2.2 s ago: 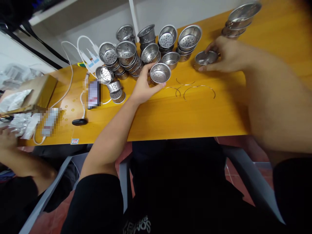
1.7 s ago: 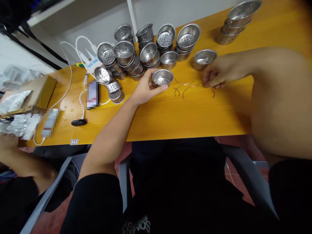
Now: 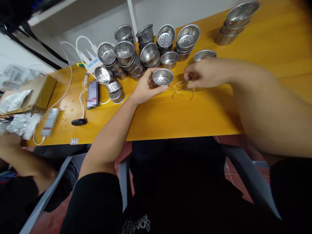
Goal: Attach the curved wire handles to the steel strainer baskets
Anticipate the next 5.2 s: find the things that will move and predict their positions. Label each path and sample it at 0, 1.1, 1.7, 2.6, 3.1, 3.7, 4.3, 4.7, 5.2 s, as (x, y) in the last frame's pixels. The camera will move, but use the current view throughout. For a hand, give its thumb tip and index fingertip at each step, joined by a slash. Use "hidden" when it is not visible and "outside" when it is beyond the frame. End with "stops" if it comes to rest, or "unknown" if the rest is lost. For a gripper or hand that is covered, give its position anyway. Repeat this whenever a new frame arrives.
curved wire handle: (183, 82) (181, 63) (179, 63) (177, 61) (177, 60) (171, 66) (169, 71) (167, 72) (167, 77)
left hand: (166, 89)/(161, 71) (164, 88)/(158, 64) (165, 91)/(160, 67) (163, 88)/(159, 64) (167, 90)/(158, 66) (166, 90)/(160, 67) (168, 93)/(162, 66) (170, 93)/(164, 69) (169, 98)/(165, 73)
right hand: (188, 85)/(189, 83) (179, 70)/(177, 64) (170, 67)/(177, 65) (173, 62)/(177, 62) (170, 66)/(173, 63) (165, 73)/(169, 69) (165, 76)/(164, 73) (161, 73)/(163, 73) (169, 72)/(167, 75)

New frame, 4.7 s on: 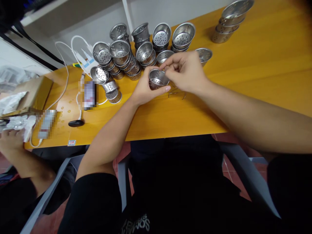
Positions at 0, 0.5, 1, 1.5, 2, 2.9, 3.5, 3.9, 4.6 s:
curved wire handle: (163, 72) (163, 77) (160, 78) (168, 64) (166, 70) (161, 76) (160, 82) stops
left hand: (167, 93)/(160, 68) (166, 97)/(161, 73) (166, 93)/(160, 71) (165, 92)/(160, 69) (166, 92)/(161, 74) (163, 86)/(162, 76) (165, 94)/(161, 73) stops
right hand: (157, 73)/(159, 73) (164, 71)/(163, 75) (163, 76)/(160, 78) (168, 63)/(170, 67) (167, 67)/(163, 73) (161, 80)/(157, 80) (159, 84)/(165, 81) (158, 83)/(164, 81) (158, 86)/(164, 82)

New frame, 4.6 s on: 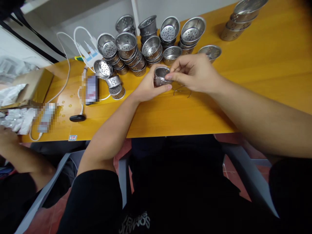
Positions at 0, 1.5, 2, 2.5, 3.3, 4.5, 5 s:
perforated steel strainer basket: (162, 76) hidden (211, 11) (175, 43) (172, 48) stops
perforated steel strainer basket: (210, 53) (210, 53) (210, 53) (210, 53) (210, 53) (210, 53) (181, 66)
left hand: (169, 89)/(166, 69) (166, 79)/(159, 58) (167, 80)/(161, 64) (167, 82)/(162, 67) (167, 83)/(163, 69) (167, 85)/(165, 71) (169, 88)/(165, 66)

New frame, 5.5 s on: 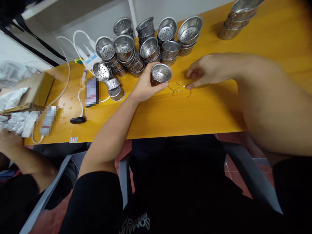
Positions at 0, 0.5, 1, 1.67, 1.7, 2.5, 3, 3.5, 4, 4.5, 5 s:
curved wire handle: (183, 87) (185, 82) (188, 64) (186, 65) (186, 64) (173, 59) (170, 63) (172, 64) (169, 66) (168, 78) (166, 78)
left hand: (167, 86)/(161, 63) (168, 87)/(161, 64) (167, 87)/(162, 63) (167, 86)/(161, 63) (167, 86)/(161, 62) (169, 86)/(160, 63) (170, 88)/(160, 60) (170, 87)/(161, 60) (173, 87)/(163, 64) (170, 89)/(165, 68) (170, 88)/(164, 69)
right hand: (188, 88)/(188, 79) (189, 87)/(190, 85) (190, 71)/(189, 67) (175, 69)/(182, 63) (175, 67)/(182, 63) (167, 65)/(167, 59) (165, 61)/(164, 62) (164, 58)/(166, 62) (162, 64)/(164, 67) (170, 80)/(173, 74) (164, 84)/(170, 77)

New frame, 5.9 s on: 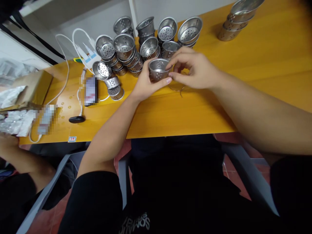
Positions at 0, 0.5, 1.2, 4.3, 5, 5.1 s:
perforated steel strainer basket: (159, 70) (187, 19) (168, 27) (169, 30) stops
perforated steel strainer basket: (239, 19) (239, 19) (239, 19) hidden (159, 74) (160, 74)
perforated steel strainer basket: (246, 7) (246, 7) (246, 7) (181, 39) (204, 54) (205, 55)
left hand: (166, 81)/(159, 58) (164, 81)/(163, 69) (163, 84)/(164, 75) (169, 86)/(162, 60) (165, 85)/(159, 64) (165, 86)/(158, 64)
right hand: (168, 78)/(165, 72) (194, 38)/(190, 26) (169, 39)/(174, 28) (174, 65)/(184, 33) unknown

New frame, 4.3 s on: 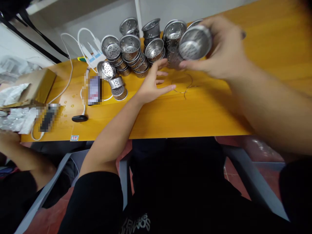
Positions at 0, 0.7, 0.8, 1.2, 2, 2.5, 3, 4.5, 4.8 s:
perforated steel strainer basket: hidden (163, 75) (164, 75) (163, 75) (164, 75) (167, 78) (169, 78) (165, 78) (163, 72)
perforated steel strainer basket: (195, 42) (212, 57) (213, 58) (219, 59) stops
curved wire handle: (191, 80) (191, 80) (191, 80) (190, 81) (200, 59) (180, 68) (178, 69) (171, 78) (174, 68)
left hand: (173, 87)/(168, 62) (170, 86)/(164, 65) (170, 87)/(163, 65) (169, 87)/(163, 64) (170, 86)/(164, 61) (175, 90)/(169, 67) (177, 91)/(170, 68) (175, 89)/(170, 70) (171, 85)/(165, 60)

